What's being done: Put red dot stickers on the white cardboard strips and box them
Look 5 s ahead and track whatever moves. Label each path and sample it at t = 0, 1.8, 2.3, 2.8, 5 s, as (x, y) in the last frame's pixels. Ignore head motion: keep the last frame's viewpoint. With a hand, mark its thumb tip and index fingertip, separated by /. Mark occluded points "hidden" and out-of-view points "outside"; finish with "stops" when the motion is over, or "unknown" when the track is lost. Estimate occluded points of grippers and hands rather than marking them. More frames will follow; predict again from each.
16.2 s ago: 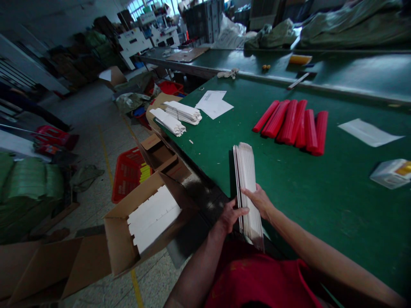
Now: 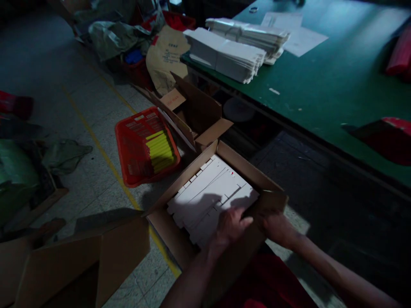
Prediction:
brown cardboard box: (215, 210) (214, 202) (213, 203) (212, 202) (224, 216)
left hand: (255, 221)/(247, 214) (222, 203)/(220, 187) (219, 198)/(220, 187) (184, 181)/(187, 177) (192, 173)/(196, 181)
right hand: (259, 217)/(259, 218) (226, 175)/(238, 166) unknown

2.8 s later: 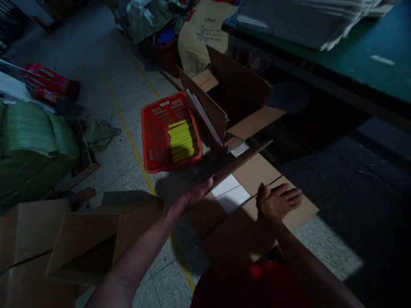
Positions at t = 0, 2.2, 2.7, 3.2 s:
brown cardboard box: (241, 210) (254, 225) (246, 209) (245, 206)
left hand: (210, 179)/(213, 173) (217, 169)/(219, 180) (231, 187)/(222, 167) (228, 181)/(227, 163)

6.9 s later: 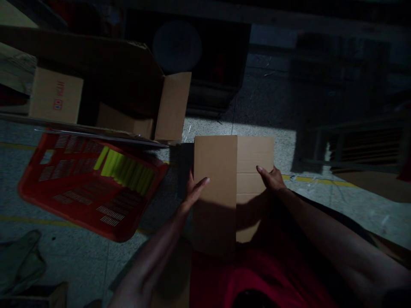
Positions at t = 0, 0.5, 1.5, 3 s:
brown cardboard box: (234, 193) (233, 189) (230, 188) (225, 182)
left hand: (209, 177)/(197, 162) (208, 175)/(188, 164) (209, 170)/(190, 156) (208, 218)/(189, 202)
right hand: (258, 166)/(259, 162) (255, 164)/(260, 174) unknown

